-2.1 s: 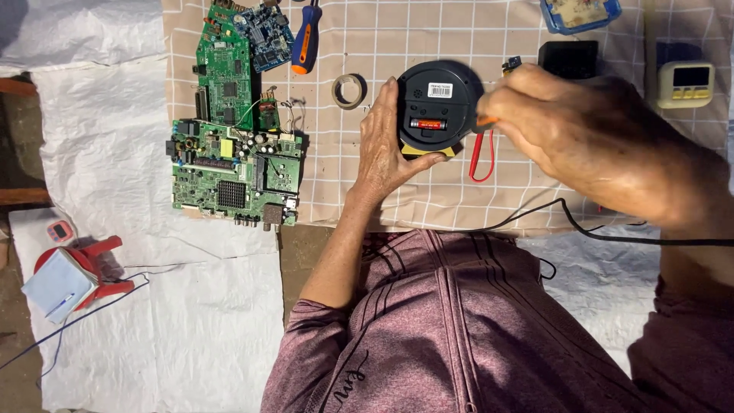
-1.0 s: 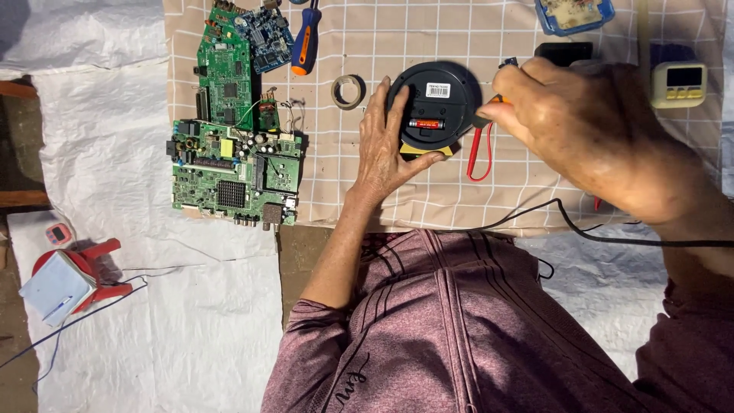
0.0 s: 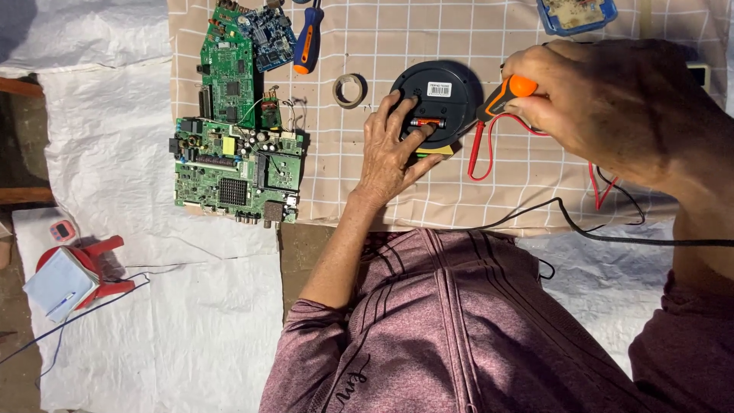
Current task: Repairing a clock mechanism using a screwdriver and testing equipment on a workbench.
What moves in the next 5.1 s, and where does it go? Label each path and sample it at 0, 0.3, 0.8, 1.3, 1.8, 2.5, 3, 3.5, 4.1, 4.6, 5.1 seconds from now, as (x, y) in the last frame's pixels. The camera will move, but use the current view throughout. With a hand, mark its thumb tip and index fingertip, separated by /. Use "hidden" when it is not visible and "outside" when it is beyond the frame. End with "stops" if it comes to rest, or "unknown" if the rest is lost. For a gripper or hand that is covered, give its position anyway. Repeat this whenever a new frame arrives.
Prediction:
orange and black screwdriver: (491, 108) (483, 110) (487, 108) (480, 116) (483, 114) (475, 112) (479, 101) (485, 109) (490, 103) (489, 107) (485, 112)
right hand: (533, 101)/(527, 82) (482, 110)/(526, 95) (473, 134)/(520, 88) (492, 104)/(503, 102) (506, 108)/(478, 94) (480, 112)/(473, 85) (462, 115)/(491, 81) (499, 99)/(485, 71) (509, 93)/(494, 54) (477, 120)/(506, 89) (471, 125)/(507, 98)

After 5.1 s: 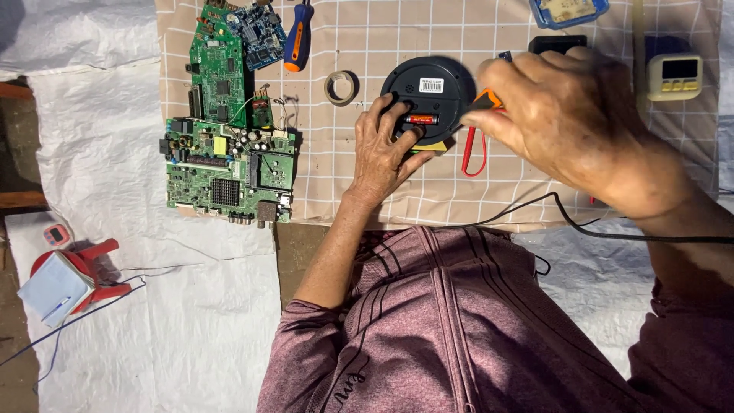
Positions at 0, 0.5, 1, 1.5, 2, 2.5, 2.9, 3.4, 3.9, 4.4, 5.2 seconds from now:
right hand: (464, 119)/(500, 91) (471, 94)/(496, 84) (485, 99)/(473, 87) (491, 97)/(459, 102) (476, 100)/(449, 76) (471, 101)/(499, 78) (464, 94)/(487, 82) (495, 97)/(456, 88) (503, 92)/(463, 83) (508, 88)/(470, 61) (509, 92)/(471, 77)

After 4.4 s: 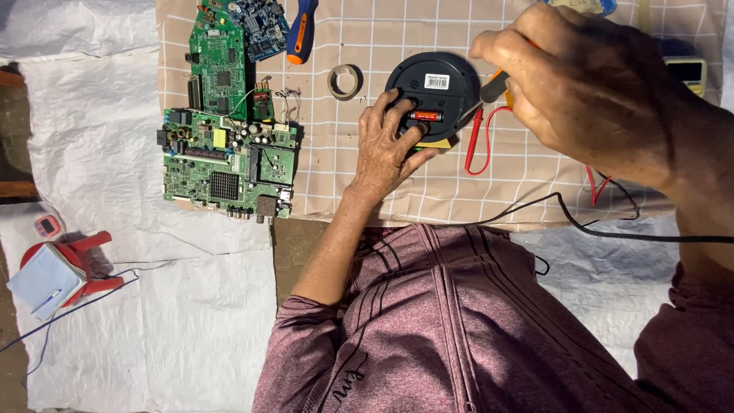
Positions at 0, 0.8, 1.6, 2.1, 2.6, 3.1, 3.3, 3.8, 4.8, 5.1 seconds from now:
orange and black screwdriver: (492, 91) (486, 98) (484, 101) (485, 101) (482, 110) (480, 112) (482, 112) (493, 96) (491, 94) (487, 92)
left hand: (439, 151)/(418, 133) (440, 151)/(419, 133) (440, 150)/(419, 133) (439, 150)/(418, 133) (439, 151)/(418, 134) (444, 152)/(426, 125) (465, 126)/(464, 81) (496, 114)/(510, 81) (495, 111)/(509, 84) (489, 109)/(510, 85)
right hand: (516, 85)/(479, 56) (517, 89)/(479, 73) (480, 116)/(502, 75) (496, 94)/(488, 77) (507, 108)/(488, 100) (512, 96)/(467, 96) (498, 99)/(467, 85) (495, 106)/(501, 66) (470, 104)/(518, 71) (476, 109)/(486, 62)

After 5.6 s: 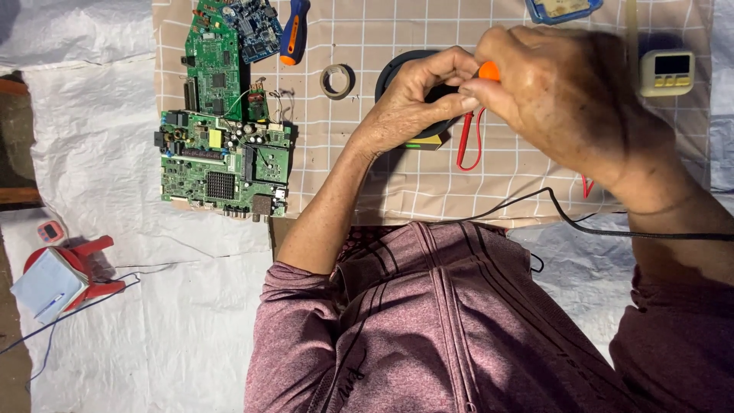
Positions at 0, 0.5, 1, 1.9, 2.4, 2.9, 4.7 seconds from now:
left hand: (479, 99)/(485, 88) (472, 93)/(487, 78) (466, 93)/(487, 72) (469, 95)/(487, 67) (472, 93)/(493, 74) (479, 83)/(501, 68) (378, 90)/(376, 80)
right hand: (462, 83)/(495, 67) (479, 77)/(471, 68) (486, 79)/(472, 66) (476, 93)/(466, 41) (487, 85)/(471, 43) (502, 70)/(489, 25) unknown

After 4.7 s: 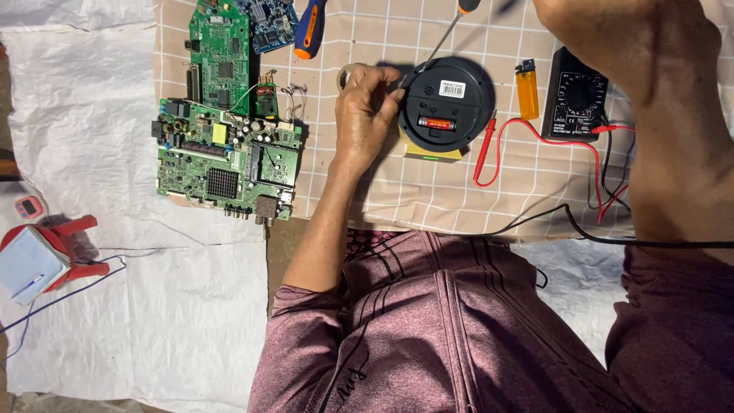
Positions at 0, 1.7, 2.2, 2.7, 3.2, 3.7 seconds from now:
left hand: (399, 92)/(397, 81) (405, 88)/(398, 76) (404, 89)/(396, 75) (451, 48)/outside (435, 37)/outside (445, 24)/outside

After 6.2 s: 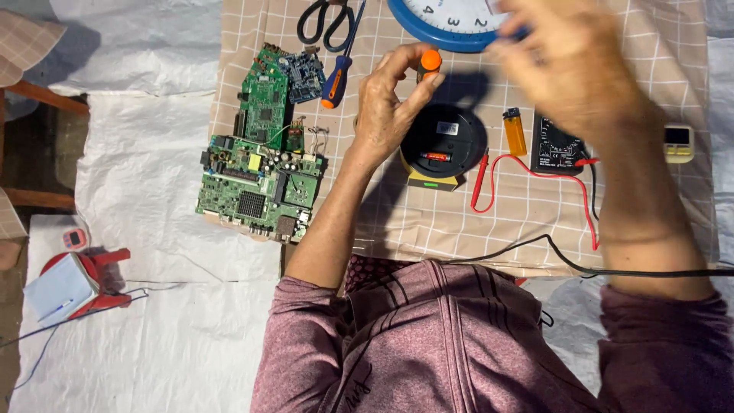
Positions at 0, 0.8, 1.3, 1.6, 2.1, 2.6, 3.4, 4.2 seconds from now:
left hand: (439, 77)/(434, 54) (438, 142)/(409, 96) (436, 152)/(404, 109) (432, 150)/(403, 110) stops
right hand: (536, 36)/(520, 24) (431, 70)/(427, 49) (416, 66)/(437, 44) (417, 64)/(436, 42) (437, 61)/(439, 52) (435, 63)/(429, 39) (419, 65)/(440, 41) (423, 64)/(426, 37)

